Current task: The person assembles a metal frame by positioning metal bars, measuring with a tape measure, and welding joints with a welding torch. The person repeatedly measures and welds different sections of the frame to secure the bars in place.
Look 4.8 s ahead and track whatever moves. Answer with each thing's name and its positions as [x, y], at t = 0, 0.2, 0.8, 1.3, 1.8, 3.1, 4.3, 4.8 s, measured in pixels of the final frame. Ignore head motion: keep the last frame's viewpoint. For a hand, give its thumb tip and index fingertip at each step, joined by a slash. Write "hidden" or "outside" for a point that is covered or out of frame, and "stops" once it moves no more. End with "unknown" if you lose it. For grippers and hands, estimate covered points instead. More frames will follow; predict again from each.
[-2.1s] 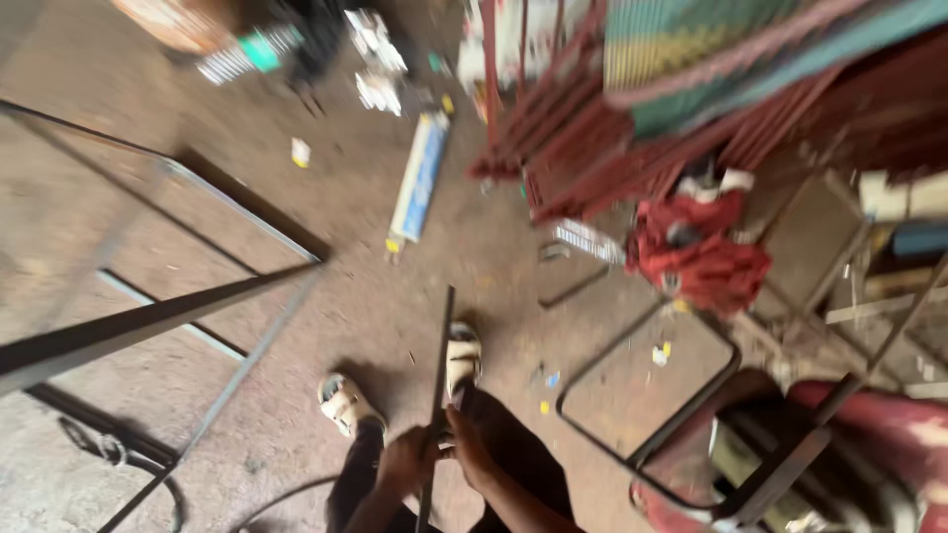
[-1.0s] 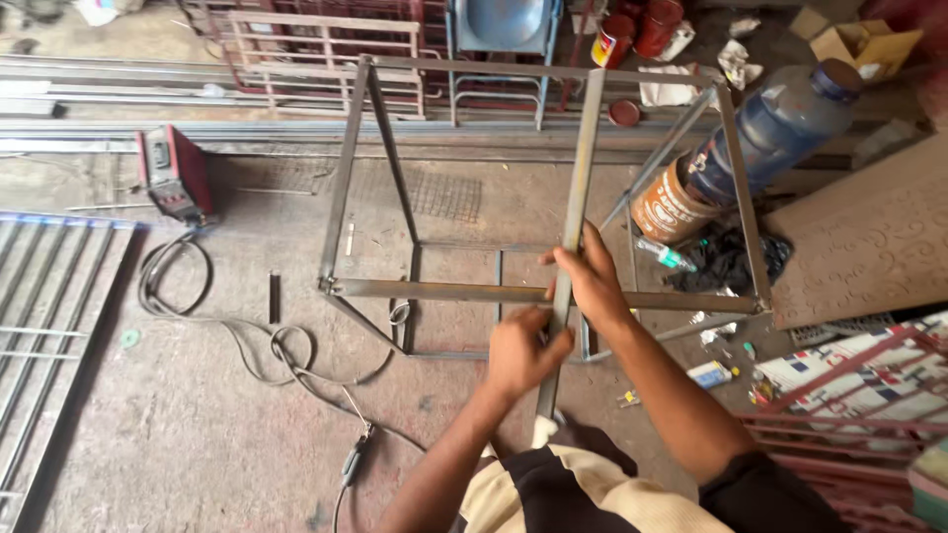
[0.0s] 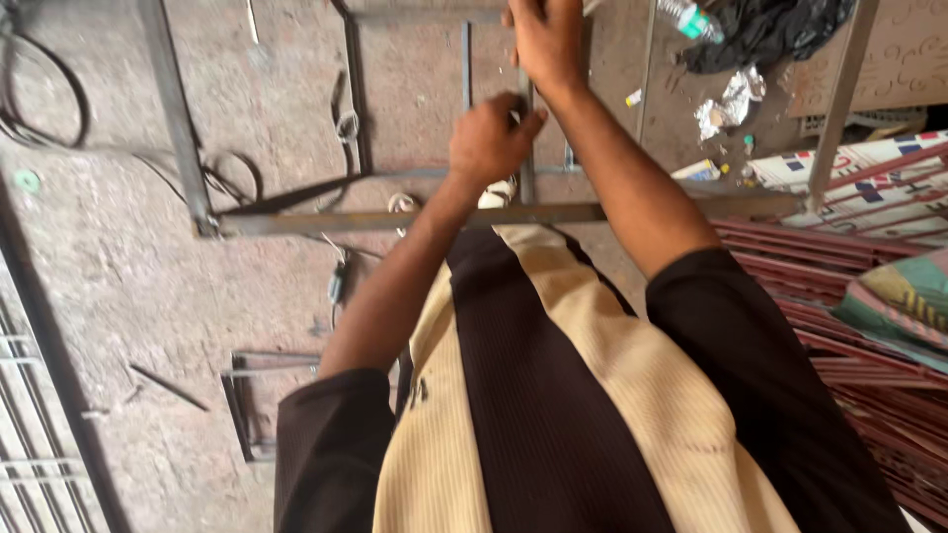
flat steel bar: [526, 74] [530, 76] [488, 28] [479, 84] [473, 93] [377, 517] outside outside
welding electrode holder with rod and cable: [338, 281] [338, 281] [338, 281] [338, 281] [338, 281] [338, 281] [468, 427] [615, 423]
left hand: [544, 114]/[523, 115] [549, 113]/[523, 118] [514, 93]/[511, 92] [498, 143]/[491, 104] [508, 202]/[510, 171] [426, 515]/[432, 514] outside outside
right hand: outside/[513, 10] outside/[512, 4] outside [533, 83]/[467, 73] [561, 189]/[535, 105] [380, 387]/[386, 382] outside outside

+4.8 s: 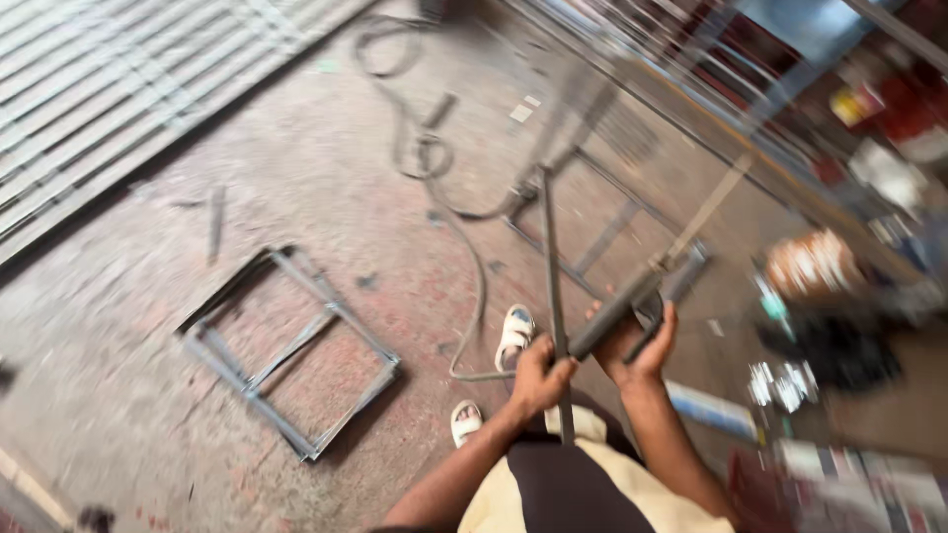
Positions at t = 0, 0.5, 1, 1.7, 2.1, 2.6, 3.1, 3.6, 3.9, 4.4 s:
flat steel bar: [555, 303] [525, 216] [443, 35] outside outside outside outside outside outside outside
welding electrode holder with rod and cable: [619, 308] [784, 269] [819, 195] [864, 100] [797, 79] [818, 68] [864, 34] stops
left hand: [571, 362]/[571, 352] [510, 311]/[517, 304] [481, 159]/[483, 155] [601, 9]/[598, 17] outside outside outside outside outside outside
right hand: [673, 303]/[611, 293] [871, 255]/[817, 238] unknown

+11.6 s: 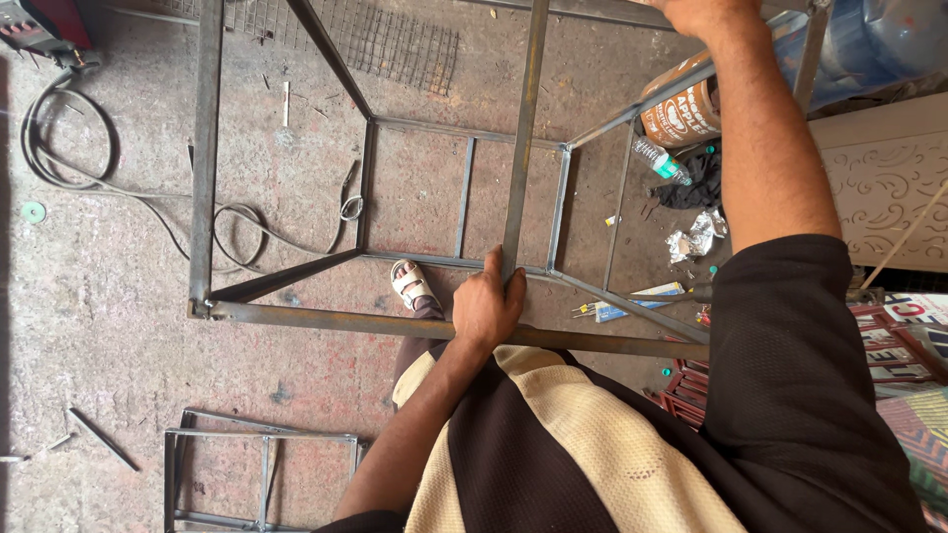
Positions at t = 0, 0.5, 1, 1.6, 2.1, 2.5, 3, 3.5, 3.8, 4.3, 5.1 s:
flat steel bar: [523, 141] [524, 141] [525, 136] [514, 143] [508, 151] [511, 151] [514, 144] [517, 117] [515, 123] [508, 150] [511, 155]
blue tape measure: hidden hidden hidden [566, 82] [583, 28] outside outside outside outside outside [819, 8]

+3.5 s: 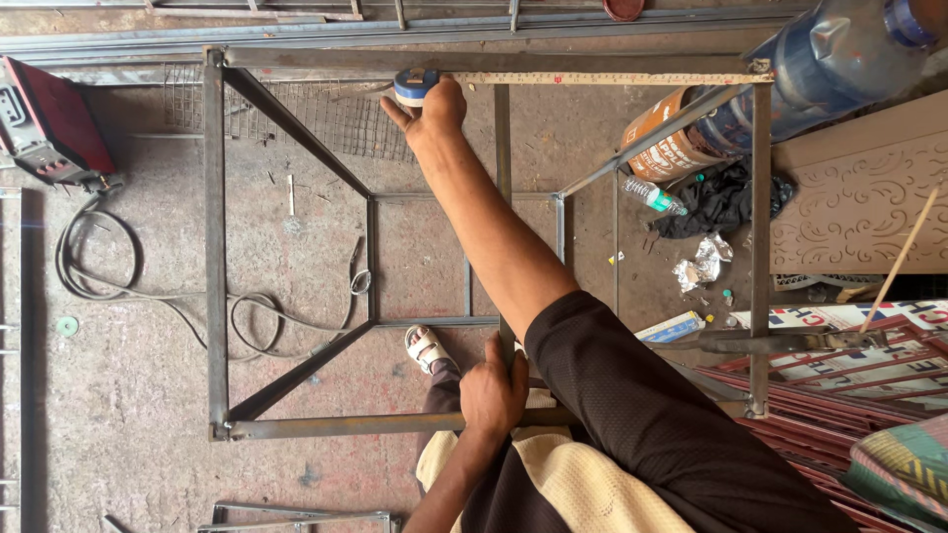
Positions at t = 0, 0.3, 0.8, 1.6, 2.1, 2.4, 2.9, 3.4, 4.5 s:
flat steel bar: [504, 200] [502, 205] [499, 231] [503, 236] [506, 235] [512, 231] [509, 221] stops
blue tape measure: [415, 86] [416, 88] [547, 98] [771, 59] [762, 60] stops
left hand: [520, 356]/[492, 333] [519, 357]/[494, 336] [516, 350]/[489, 329] [523, 351]/[494, 332] [525, 350]/[497, 333] [528, 347]/[501, 327] [529, 343]/[502, 323] [530, 342]/[505, 325] [535, 337]/[509, 324]
right hand: [435, 83]/[420, 79] [440, 79]/[421, 78] [596, 60]/[554, 65] [778, 36]/[769, 39] [785, 2]/[793, 14] [559, 61]/[544, 92] [506, 52]/[497, 63] [501, 55]/[496, 60] [498, 58]/[493, 68]

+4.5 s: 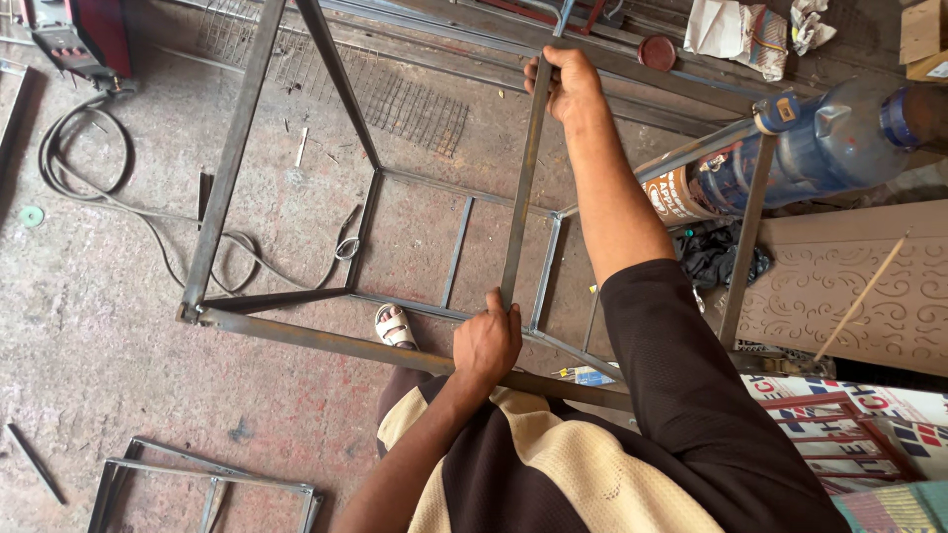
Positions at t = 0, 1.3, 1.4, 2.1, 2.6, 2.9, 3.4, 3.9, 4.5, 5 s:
flat steel bar: [521, 200] [524, 199] [521, 200] [516, 200] [492, 258] [492, 265] [500, 242] [503, 223] [509, 235] [510, 215]
welding electrode holder with rod and cable: [763, 363] [763, 363] [763, 363] [772, 379] [754, 371] [760, 372] [769, 391] [828, 488] [782, 477] [753, 460]
left hand: [515, 308]/[493, 292] [518, 307]/[496, 293] [515, 308]/[492, 292] [514, 316]/[487, 297] [496, 310]/[479, 296] [495, 311]/[477, 298] [498, 311]/[478, 299] [498, 304]/[479, 289] [510, 297]/[490, 281] [509, 293]/[490, 280]
right hand: [549, 48]/[542, 56] [553, 40]/[545, 49] [572, 34]/[564, 50] [730, 367]/[802, 395] [731, 329]/[813, 387] [739, 342]/[813, 385] [741, 369]/[813, 379] [900, 512]/[854, 459] [854, 512]/[779, 446] [806, 471]/[752, 422]

